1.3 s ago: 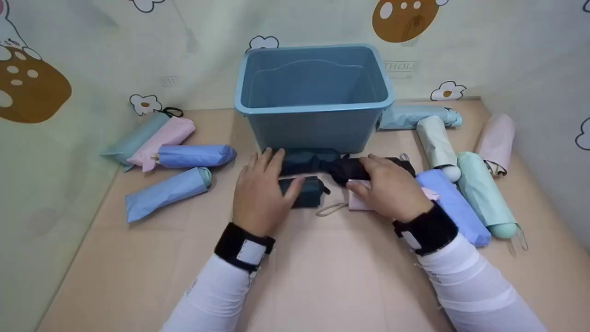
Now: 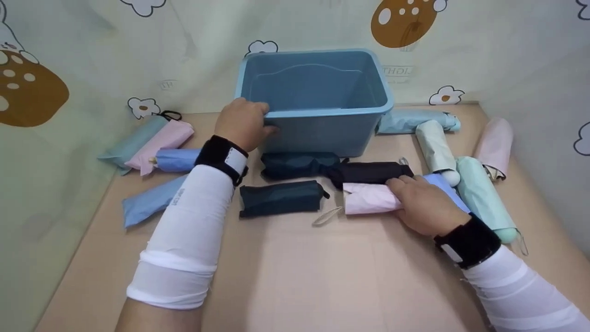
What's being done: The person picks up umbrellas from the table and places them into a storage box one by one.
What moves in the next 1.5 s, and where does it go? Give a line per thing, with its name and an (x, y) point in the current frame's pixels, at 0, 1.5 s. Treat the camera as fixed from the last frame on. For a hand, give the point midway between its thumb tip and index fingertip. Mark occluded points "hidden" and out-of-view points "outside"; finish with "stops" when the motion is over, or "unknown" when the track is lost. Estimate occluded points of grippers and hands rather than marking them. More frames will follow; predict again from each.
small light pink folded umbrella: (378, 198) (329, 104)
right hand: (390, 200) (333, 102)

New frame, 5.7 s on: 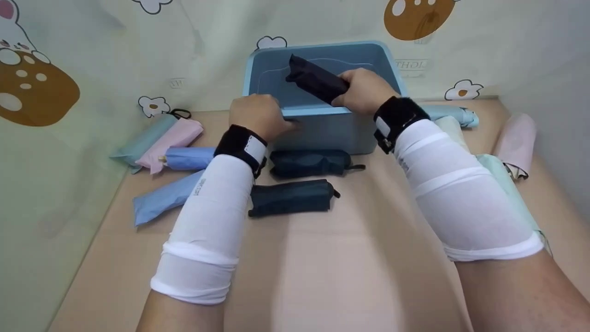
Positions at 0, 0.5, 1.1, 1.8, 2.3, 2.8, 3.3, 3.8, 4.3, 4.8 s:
right hand: (328, 97) (328, 97) (335, 94) (340, 84) (399, 104) (438, 175) (434, 190) (430, 195) (431, 193) (427, 197)

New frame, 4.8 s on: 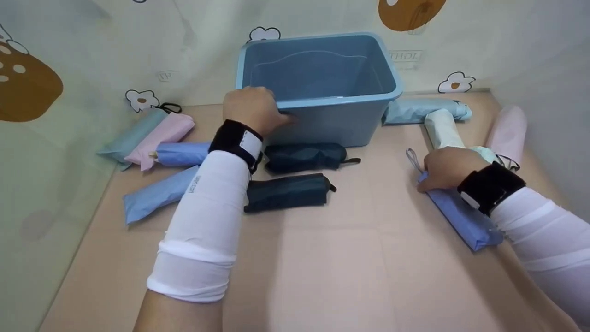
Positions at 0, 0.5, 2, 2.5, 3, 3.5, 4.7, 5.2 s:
periwinkle folded umbrella with wrist loop: (461, 209) (461, 210) (459, 212) (458, 212) (453, 211) (438, 210) (419, 200) (396, 187)
right hand: (422, 188) (427, 187) (426, 183) (428, 187) (421, 189) (401, 192) (407, 206) (388, 191)

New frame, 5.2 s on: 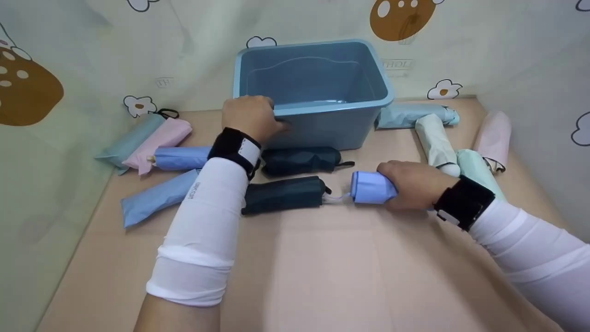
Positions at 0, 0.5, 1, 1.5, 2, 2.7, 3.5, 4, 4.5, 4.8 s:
periwinkle folded umbrella with wrist loop: (389, 189) (366, 132) (343, 83) (327, 77) (324, 88) (327, 84) (327, 90) (324, 94) (322, 96) (321, 97)
right hand: (381, 193) (357, 141) (335, 89) (319, 80) (320, 89) (323, 91) (325, 96) (325, 99) stops

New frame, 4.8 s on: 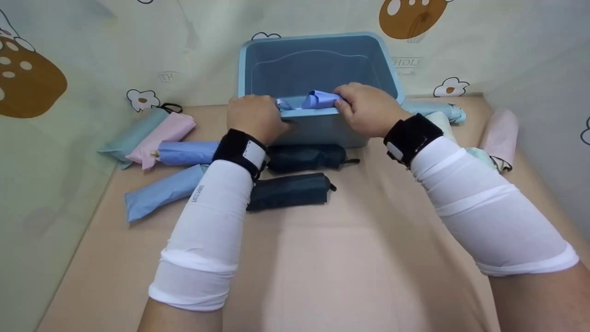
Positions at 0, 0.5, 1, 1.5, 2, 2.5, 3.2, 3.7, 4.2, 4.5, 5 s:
right hand: (331, 104) (329, 109) (330, 111) (335, 116) (337, 117) (337, 116) (338, 117) (340, 118) (340, 118) (341, 119) (354, 127)

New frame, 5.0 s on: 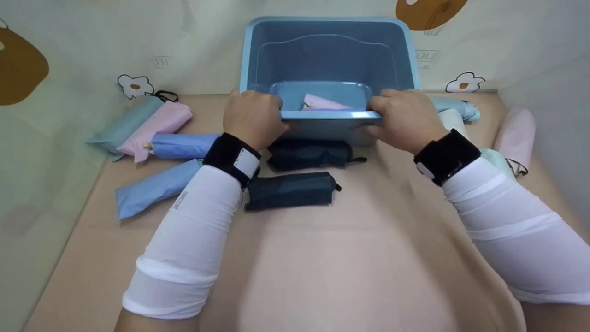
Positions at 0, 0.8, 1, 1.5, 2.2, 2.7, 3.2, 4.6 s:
blue plastic storage box: (330, 83) (330, 92) (328, 93) (331, 98) (333, 102) stops
pale whitish-green folded umbrella: (453, 122) (453, 122) (453, 122) (453, 122) (460, 140) (467, 112) (365, 76) (348, 104)
mint green folded umbrella: (497, 163) (497, 163) (497, 163) (497, 163) (497, 163) (497, 163) hidden (507, 196)
left hand: (278, 126) (290, 106) (297, 101) (287, 133) (283, 134) (288, 140) stops
right hand: (364, 124) (366, 136) (366, 136) (370, 138) (452, 139) (462, 127) (368, 83) (486, 184)

